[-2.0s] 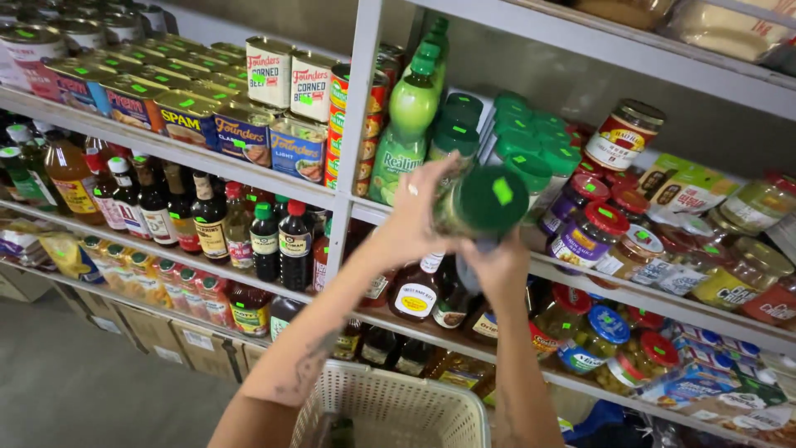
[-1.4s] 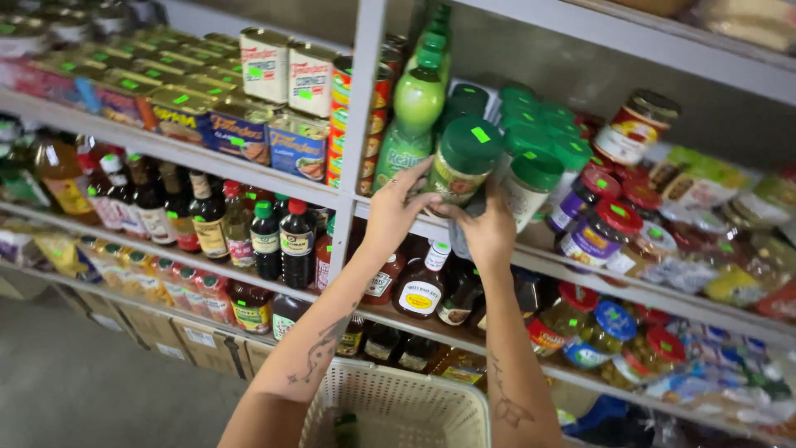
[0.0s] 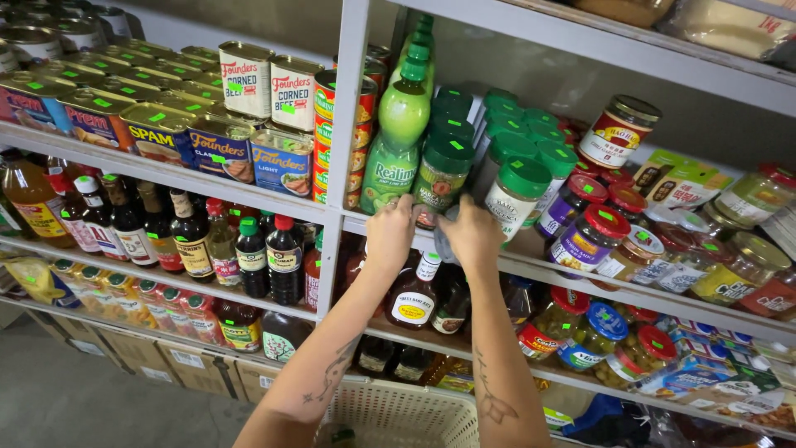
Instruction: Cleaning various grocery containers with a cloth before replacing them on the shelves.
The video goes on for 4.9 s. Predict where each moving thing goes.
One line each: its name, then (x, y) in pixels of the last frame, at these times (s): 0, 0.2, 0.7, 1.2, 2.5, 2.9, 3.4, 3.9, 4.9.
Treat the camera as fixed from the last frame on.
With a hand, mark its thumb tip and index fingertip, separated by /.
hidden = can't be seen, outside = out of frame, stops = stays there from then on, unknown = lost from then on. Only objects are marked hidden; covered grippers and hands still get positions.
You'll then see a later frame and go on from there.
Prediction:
green shaker jar with dark green lid: (442, 173) (441, 173) (443, 170) (441, 162) (447, 155) (444, 149) (439, 151) hidden hidden
green shaker jar with dark green lid: (341, 437) (341, 437) (341, 437) (341, 437) hidden hidden hidden hidden outside
gray cleaning cloth: (445, 236) (443, 238) (441, 231) (437, 222) (445, 218) (447, 212) (443, 212) (467, 220) outside
left hand: (422, 210)/(410, 208) (421, 210)/(409, 211) (424, 203)/(417, 203) (442, 204)/(421, 203) (433, 201)/(423, 197) (430, 202)/(421, 193) (429, 200)/(418, 206) (446, 278)/(441, 236) outside
right hand: (432, 219)/(461, 214) (430, 217)/(461, 213) (436, 209)/(459, 207) (445, 201)/(458, 198) (430, 187)/(449, 179) (425, 183)/(449, 161) (426, 196)/(443, 169) (465, 228)/(473, 202) outside

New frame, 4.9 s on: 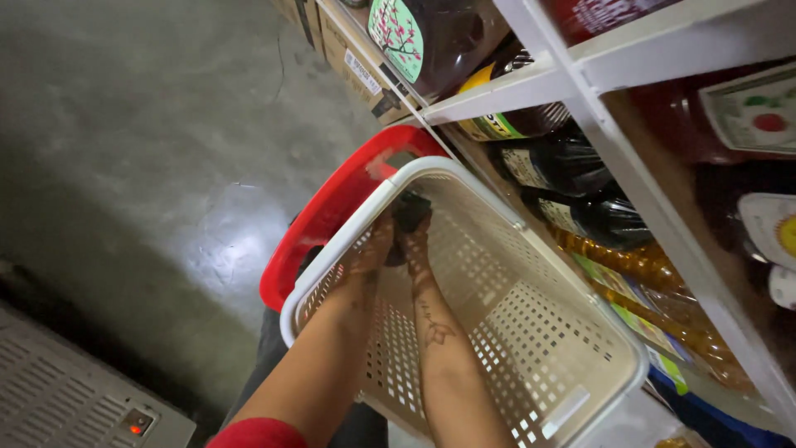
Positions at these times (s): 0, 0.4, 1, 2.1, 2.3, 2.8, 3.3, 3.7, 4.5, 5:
green shaker jar with dark green lid: (409, 214) (412, 257) hidden hidden hidden hidden hidden hidden hidden hidden
gray cleaning cloth: (398, 246) (406, 281) (689, 446) outside outside outside outside outside outside outside
left hand: (390, 218)/(389, 201) (420, 256)/(415, 258) (632, 397)/(699, 331) outside unknown
right hand: (400, 226)/(415, 217) (396, 262)/(420, 244) (675, 424)/outside outside outside outside outside outside outside outside

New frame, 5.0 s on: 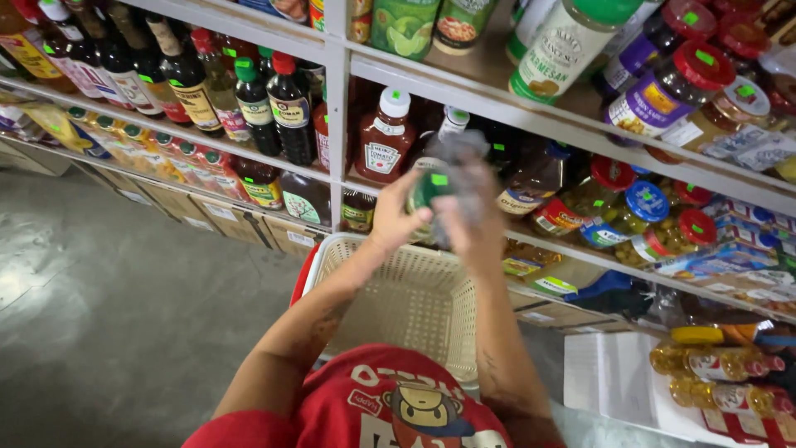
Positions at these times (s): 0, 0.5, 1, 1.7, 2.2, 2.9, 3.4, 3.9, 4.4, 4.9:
green shaker jar with dark green lid: (432, 197) (422, 178) (410, 175) (428, 182) (435, 212) (430, 203) (442, 195) (423, 171) (445, 179) (431, 188)
gray cleaning cloth: (460, 168) (430, 206) (446, 225) (452, 212) (464, 230) (464, 219) (436, 239) (439, 196) (422, 197) (459, 177)
left hand: (431, 209)/(426, 171) (398, 154)/(413, 168) (393, 157)/(410, 147) (446, 182)/(426, 148) (441, 243)/(439, 176) (433, 189)/(432, 163) (450, 224)/(440, 157) (433, 149)/(408, 145) (420, 177)/(447, 177) (410, 164)/(420, 160)
right hand: (456, 194)/(457, 190) (423, 205)/(443, 166) (452, 208)/(456, 207) (459, 189)/(469, 180) (465, 192)/(469, 190) (447, 197)/(443, 189) (459, 207)/(443, 201) (418, 218)/(451, 172) (401, 233)/(399, 202) (438, 209)/(441, 182)

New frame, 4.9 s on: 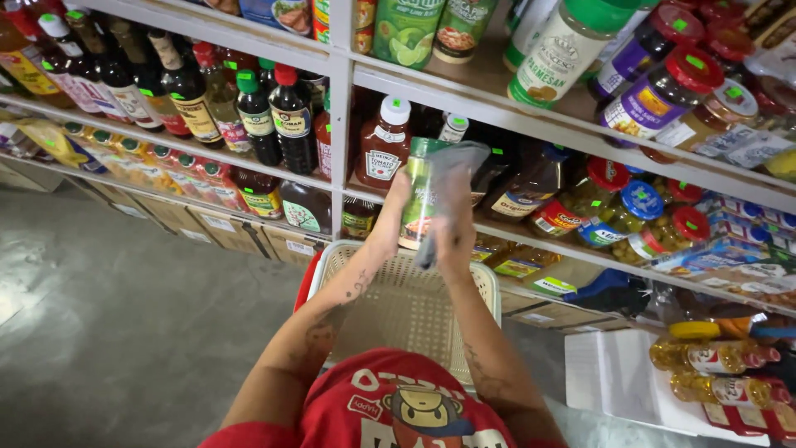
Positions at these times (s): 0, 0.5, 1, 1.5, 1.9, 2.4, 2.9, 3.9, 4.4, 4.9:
green shaker jar with dark green lid: (425, 193) (436, 191) (434, 201) (420, 183) (436, 194) (435, 204) (412, 186) outside (456, 6) (464, 1)
gray cleaning cloth: (451, 180) (450, 235) (454, 214) (428, 202) (464, 223) (472, 177) (433, 249) hidden hidden hidden
left hand: (404, 171)/(413, 166) (446, 211)/(428, 156) (445, 238)/(434, 178) (425, 215)/(419, 177) (451, 219)/(429, 161) (455, 208)/(432, 166) (437, 188)/(404, 153) (470, 44)/outside (440, 53)/(419, 3) (436, 49)/(423, 23)
right hand: (433, 213)/(434, 187) (440, 212)/(436, 213) (458, 184)/(455, 178) (414, 220)/(430, 176) (471, 201)/(474, 195) (481, 187)/(472, 167) (439, 232)/(451, 223) (425, 53)/(480, 6) (430, 57)/(476, 16) (440, 55)/(481, 20)

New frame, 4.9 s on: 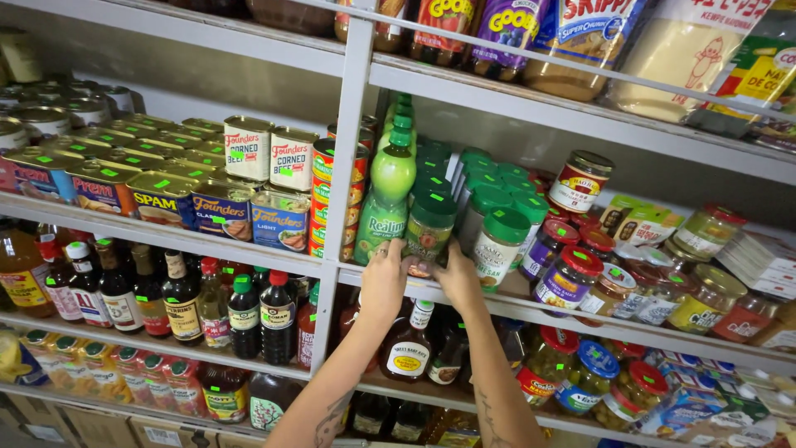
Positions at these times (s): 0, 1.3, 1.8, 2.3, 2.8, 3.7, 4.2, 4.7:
green shaker jar with dark green lid: (428, 231) (444, 238) stops
gray cleaning cloth: hidden (429, 156) (435, 161) (440, 159) (429, 253) outside stops
white parmesan shaker with green lid: (496, 249) (496, 249) (496, 249) (496, 249) (496, 249) (502, 219) (525, 258) outside
left hand: (415, 262)/(406, 248) (451, 164)/(443, 154) (458, 172)/(450, 164) (454, 167)/(440, 158) (418, 200)/(415, 189) (486, 252)/(472, 210) (511, 288)/(501, 258) outside
right hand: (418, 266)/(443, 244) (438, 137)/(442, 142) (427, 110)/(435, 117) (446, 111)/(455, 119) (451, 196)/(470, 165) (493, 209)/(537, 196) (560, 281)/(574, 278) outside

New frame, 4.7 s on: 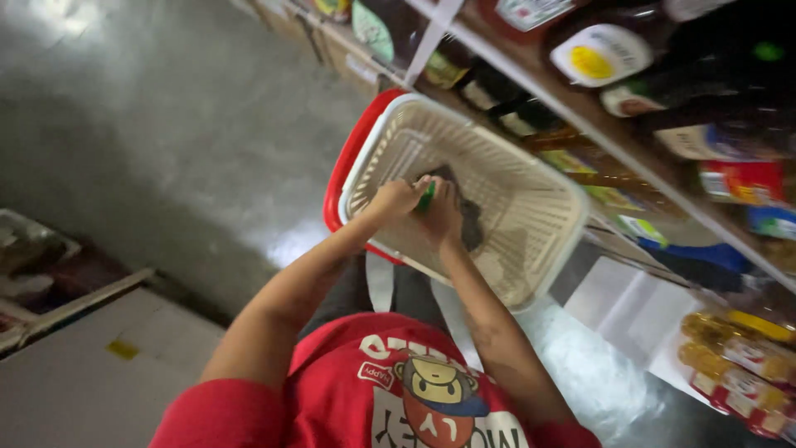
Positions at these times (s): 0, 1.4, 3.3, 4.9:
white parmesan shaker with green lid: (424, 197) (382, 191) stops
right hand: (404, 209)/(437, 179) outside (429, 133)/(433, 121) unknown

